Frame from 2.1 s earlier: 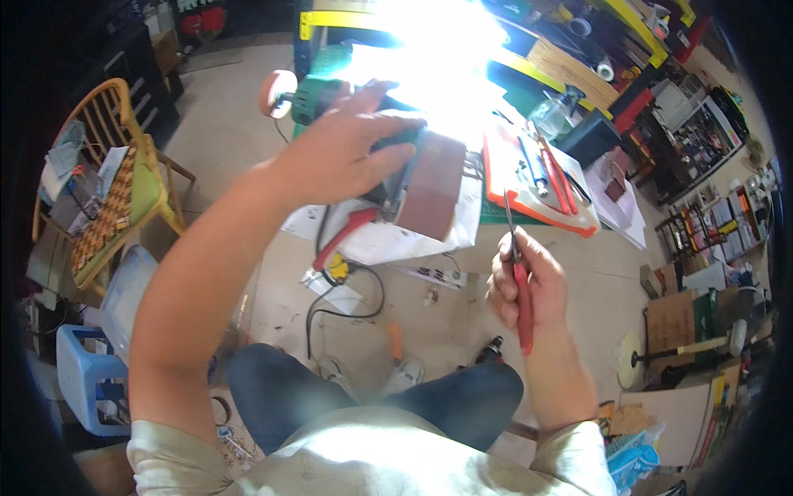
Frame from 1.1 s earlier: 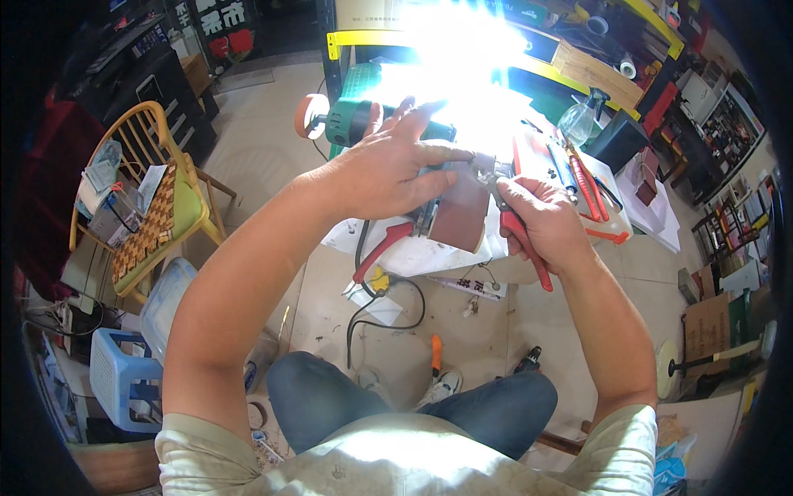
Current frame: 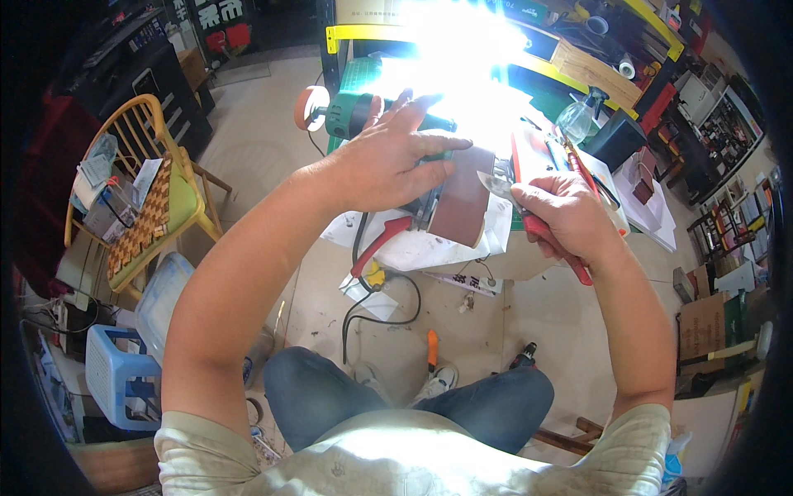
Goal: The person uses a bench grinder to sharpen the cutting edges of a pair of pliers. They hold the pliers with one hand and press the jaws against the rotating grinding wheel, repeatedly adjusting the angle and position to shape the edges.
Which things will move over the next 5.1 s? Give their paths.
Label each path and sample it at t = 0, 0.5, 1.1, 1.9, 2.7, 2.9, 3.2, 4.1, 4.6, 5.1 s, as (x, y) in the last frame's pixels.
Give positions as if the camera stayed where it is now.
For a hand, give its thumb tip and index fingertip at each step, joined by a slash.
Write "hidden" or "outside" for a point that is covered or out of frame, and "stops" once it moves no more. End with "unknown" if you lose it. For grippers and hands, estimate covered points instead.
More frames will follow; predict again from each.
red-handled pliers half with blade: (528, 219) (540, 219) (548, 220) (549, 315) (549, 351) (550, 352) (545, 351) (521, 221) (502, 213) (501, 214)
right hand: (516, 189)/(520, 204) (524, 193)/(527, 200) (538, 191)/(536, 205) (543, 299)/(536, 300) (546, 333)/(543, 341) (547, 334)/(543, 341) (545, 334)/(539, 340) (528, 194)/(519, 204) (500, 182)/(492, 192) (497, 184)/(492, 195)

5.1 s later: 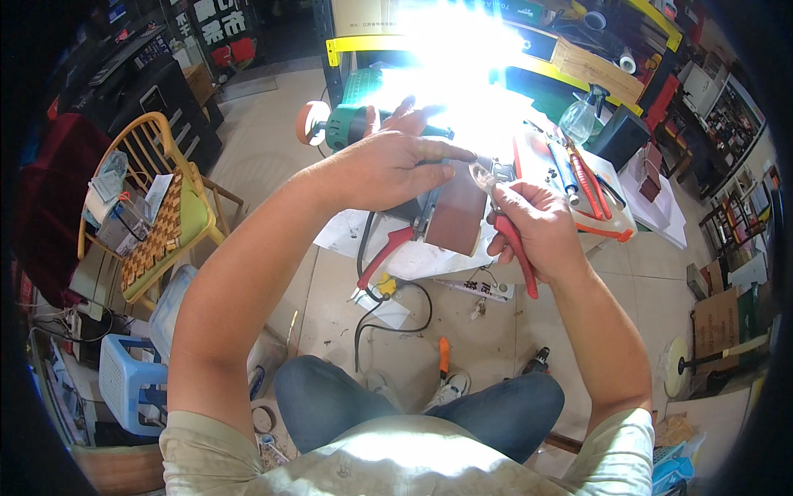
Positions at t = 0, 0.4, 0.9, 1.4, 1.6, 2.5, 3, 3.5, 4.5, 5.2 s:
red-handled pliers half with blade: (502, 219) (505, 223) (519, 226) (532, 230) (535, 232) (534, 272) (530, 321) (457, 380) (459, 391) (440, 386)
right hand: (496, 189)/(492, 201) (499, 194)/(497, 208) (508, 199)/(510, 216) (516, 204)/(519, 213) (521, 204)/(527, 217) (534, 245)/(499, 254) (532, 293)/(501, 304) (462, 352)/(453, 369) (457, 359)/(449, 377) (442, 353)/(432, 371)

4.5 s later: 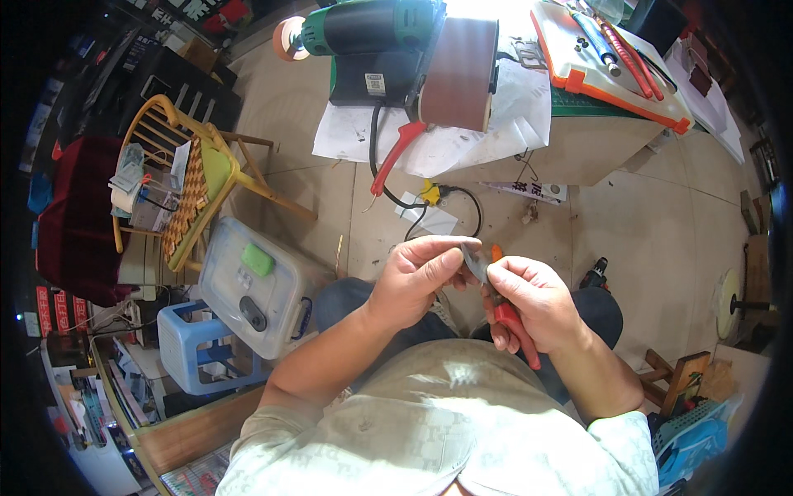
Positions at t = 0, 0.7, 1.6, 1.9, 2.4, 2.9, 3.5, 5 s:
red-handled pliers half with blade: (499, 308) (477, 301) (474, 306) (474, 304) (475, 304) (482, 296) (492, 299) (538, 48)
green bench grinder with sanding belt: (399, 56) (399, 56) (399, 56) (399, 56) (399, 56) (399, 56) (399, 56) (425, 61)
left hand: (456, 258)/(474, 241) (450, 276)/(454, 233) (432, 253)/(433, 252) (441, 259)/(437, 252) (438, 252)/(442, 249) (448, 270)/(454, 247) (465, 263)/(466, 242) (409, 52)/(402, 8)
right hand: (495, 268)/(488, 291) (477, 262)/(468, 284) (470, 288)/(444, 304) (473, 290)/(446, 301) (475, 288)/(442, 304) (491, 277)/(457, 305) (498, 276)/(475, 306) (545, 55)/(540, 48)

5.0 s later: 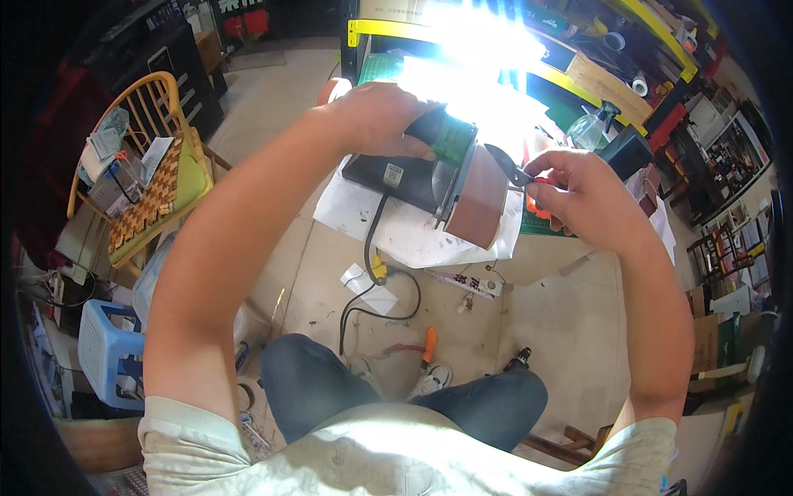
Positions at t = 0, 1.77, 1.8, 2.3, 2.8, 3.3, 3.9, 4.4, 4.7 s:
left hand: (425, 150)/(432, 107) (440, 147)/(419, 115) stops

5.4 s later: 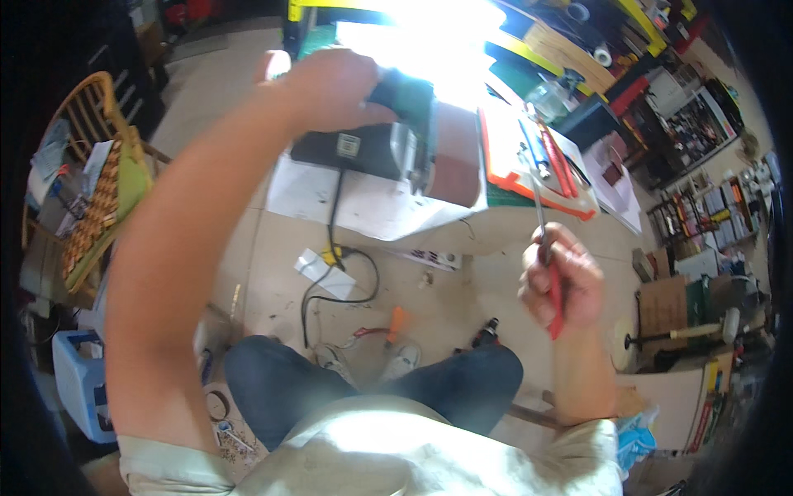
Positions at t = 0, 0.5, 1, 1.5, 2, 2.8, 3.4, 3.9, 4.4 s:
red-handled pliers half with blade: (549, 263) (538, 309) (519, 320) (523, 317) (508, 155) (505, 150) (508, 156) (505, 158) (515, 166)
left hand: (384, 112)/(381, 65) (375, 110)/(346, 87) (375, 116)/(356, 78) (384, 117)/(365, 75) (386, 119)/(375, 75) (394, 116)/(384, 78) (396, 113)/(380, 81) (395, 113)/(382, 78) (395, 113)/(378, 84)
right hand: (560, 244)/(538, 230) (548, 307)/(534, 295) (532, 314)/(521, 299) (534, 309)/(520, 295) (502, 142)/(502, 141) (492, 129)/(496, 133) (498, 142)/(502, 145) (496, 142)/(499, 145) (519, 146)/(507, 148)

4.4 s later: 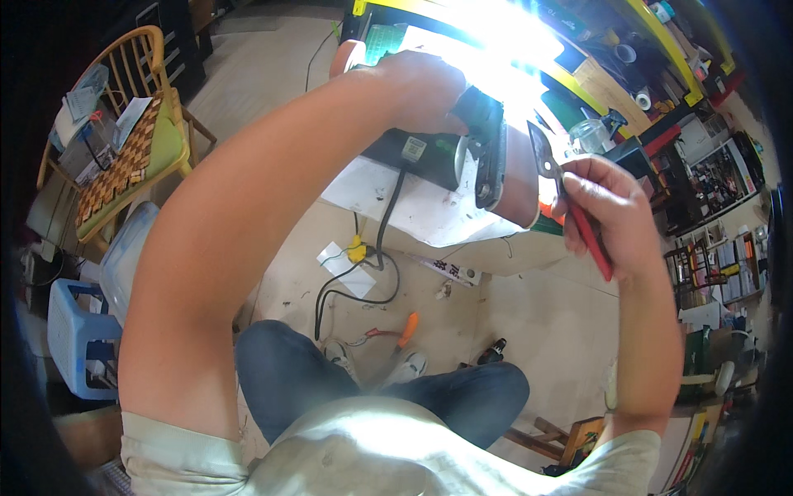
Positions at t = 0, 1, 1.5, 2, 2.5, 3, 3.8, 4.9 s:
red-handled pliers half with blade: (565, 196) (540, 324) (487, 348) (460, 362) (460, 370) (448, 371) (440, 366) (449, 362)
left hand: (457, 126)/(443, 94) (438, 118)/(447, 68) (471, 336)/(458, 322) (458, 326)/(443, 329) (429, 308)/(431, 313) (435, 334)/(440, 324) (410, 309)/(410, 311) (432, 321)/(435, 323)
right hand: (572, 178)/(560, 177) (551, 317)/(541, 304) (499, 343)/(484, 333) (469, 355)/(458, 351) (469, 364)/(459, 360) (458, 366)/(447, 358) (450, 368)/(440, 358) (461, 359)/(445, 346)

